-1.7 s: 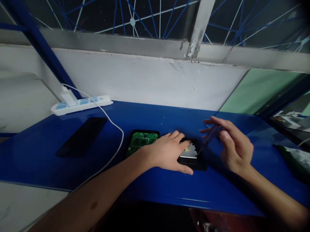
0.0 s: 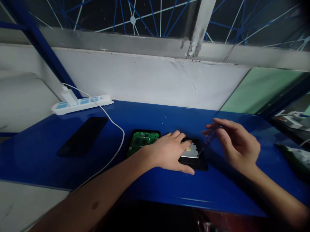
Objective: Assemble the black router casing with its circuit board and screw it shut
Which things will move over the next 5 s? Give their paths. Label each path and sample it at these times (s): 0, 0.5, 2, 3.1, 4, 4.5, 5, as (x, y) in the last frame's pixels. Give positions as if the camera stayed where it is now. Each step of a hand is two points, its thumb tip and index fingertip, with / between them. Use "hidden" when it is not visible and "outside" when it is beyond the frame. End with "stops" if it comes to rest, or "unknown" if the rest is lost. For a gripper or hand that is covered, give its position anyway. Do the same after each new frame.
small screwdriver with clear and red handle: (210, 139) (211, 141) (193, 129) (187, 131) (198, 130) (196, 134) (195, 136)
left hand: (196, 175)/(193, 143) (196, 175)/(193, 143) (169, 110)/(169, 113) (173, 120)/(172, 124) (175, 128)/(176, 136) (176, 137)/(176, 146) (173, 137)/(175, 146)
right hand: (217, 133)/(215, 120) (218, 135)/(217, 125) (202, 133)/(208, 127) (196, 133)/(201, 127) (211, 122)/(215, 117) (209, 124)/(211, 120) (207, 125)/(210, 121)

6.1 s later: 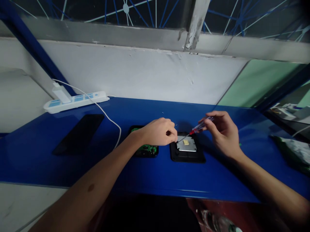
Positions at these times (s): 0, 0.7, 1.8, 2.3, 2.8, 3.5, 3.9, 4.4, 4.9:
small screwdriver with clear and red handle: (194, 131) (195, 131) (194, 130) (195, 130) (195, 130) (194, 131) (191, 127) (184, 126) (182, 124)
left hand: (172, 135)/(174, 145) (174, 137)/(176, 145) (174, 137)/(175, 146) (173, 137)/(175, 146) (173, 137)/(176, 146) (176, 143)/(176, 146) (180, 150)/(176, 146) (185, 169)/(186, 133) (184, 170)/(185, 131)
right hand: (205, 120)/(207, 116) (205, 122)/(206, 116) (205, 120)/(207, 114) (206, 120)/(208, 114) (205, 121)/(207, 115) (204, 125)/(208, 116) (198, 123)/(198, 113) (187, 126)/(184, 109) (189, 124)/(188, 107)

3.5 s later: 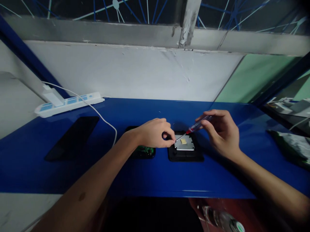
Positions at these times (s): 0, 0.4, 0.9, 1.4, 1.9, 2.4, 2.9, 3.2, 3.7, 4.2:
small screwdriver with clear and red handle: (191, 130) (187, 127) (180, 126) (178, 123) (179, 125) (184, 123) (189, 124) (186, 124) stops
left hand: (173, 143)/(173, 145) (178, 150)/(173, 146) (183, 170)/(183, 132) (182, 170)/(182, 130) (183, 169)/(184, 132) (184, 169)/(183, 135) (184, 169)/(184, 138) (184, 169)/(184, 139) (184, 169)/(183, 137) (184, 169)/(184, 136)
right hand: (201, 123)/(205, 114) (194, 121)/(194, 111) (183, 125)/(179, 108) (185, 123)/(184, 105) (187, 121)/(184, 108) (184, 124)/(188, 106) (187, 124)/(188, 111) (188, 125)/(189, 105) (186, 126)/(190, 102) (189, 124)/(190, 102)

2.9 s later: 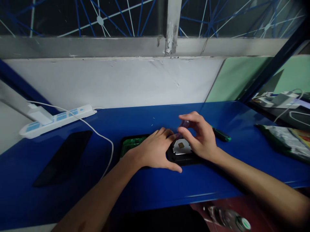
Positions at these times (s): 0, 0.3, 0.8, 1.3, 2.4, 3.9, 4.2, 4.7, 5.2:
small screwdriver with clear and red handle: (182, 130) (179, 130) (177, 130) (177, 131) (177, 131) (177, 133) (176, 135) (176, 133) (177, 131)
right hand: (180, 130)/(179, 117) (181, 131)/(179, 111) (179, 131)/(180, 109) (182, 129)/(180, 108) (183, 129)/(181, 109) (183, 131)/(180, 115) (181, 131)/(178, 116) (178, 134)/(177, 118) (181, 131)/(179, 109)

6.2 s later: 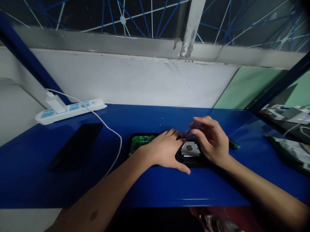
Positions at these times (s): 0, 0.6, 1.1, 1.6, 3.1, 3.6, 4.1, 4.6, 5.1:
small screwdriver with clear and red handle: (190, 134) (189, 133) (189, 134) (199, 116) (186, 124) stops
green circuit board: (140, 143) (140, 143) (140, 143) (140, 143) (140, 143) (140, 143) (144, 143) (139, 148) (181, 147)
black router casing tray: (140, 145) (140, 145) (140, 145) (140, 145) (140, 145) (140, 145) (144, 147) (140, 150) (181, 149)
left hand: (191, 175)/(186, 143) (191, 175)/(189, 142) (191, 176)/(186, 142) (193, 173)/(185, 145) (211, 181)/(203, 146) (230, 181)/(213, 146) (165, 156)/(159, 125) (145, 167)/(150, 133) (190, 168)/(187, 130)
right hand: (192, 132)/(194, 119) (188, 131)/(190, 119) (188, 127)/(190, 114) (195, 112)/(197, 102) (220, 112)/(219, 106) (220, 112)/(218, 108) (219, 113)/(216, 110) (217, 115)/(212, 112) (215, 116)/(210, 113)

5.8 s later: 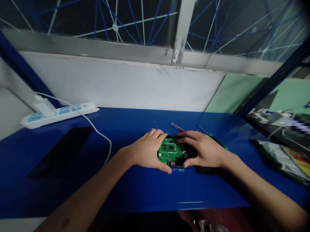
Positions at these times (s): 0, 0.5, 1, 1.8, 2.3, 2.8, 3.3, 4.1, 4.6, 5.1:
green circuit board: (170, 151) (169, 152) (170, 152) (170, 150) (170, 150) (170, 148) (171, 141) (172, 138) (174, 136) (175, 135)
left hand: (172, 176)/(170, 136) (168, 173)/(167, 135) (165, 172)/(166, 134) (167, 174)/(166, 135) (167, 173)/(167, 134) (166, 175)/(168, 127) (168, 162)/(170, 118) (169, 153)/(172, 117) (168, 151)/(172, 119) (167, 149)/(172, 120)
right hand: (184, 169)/(177, 143) (187, 176)/(179, 146) (187, 175)/(180, 148) (186, 175)/(183, 147) (188, 156)/(177, 132) (186, 154)/(181, 124) (187, 148)/(187, 119) (181, 154)/(188, 117) stops

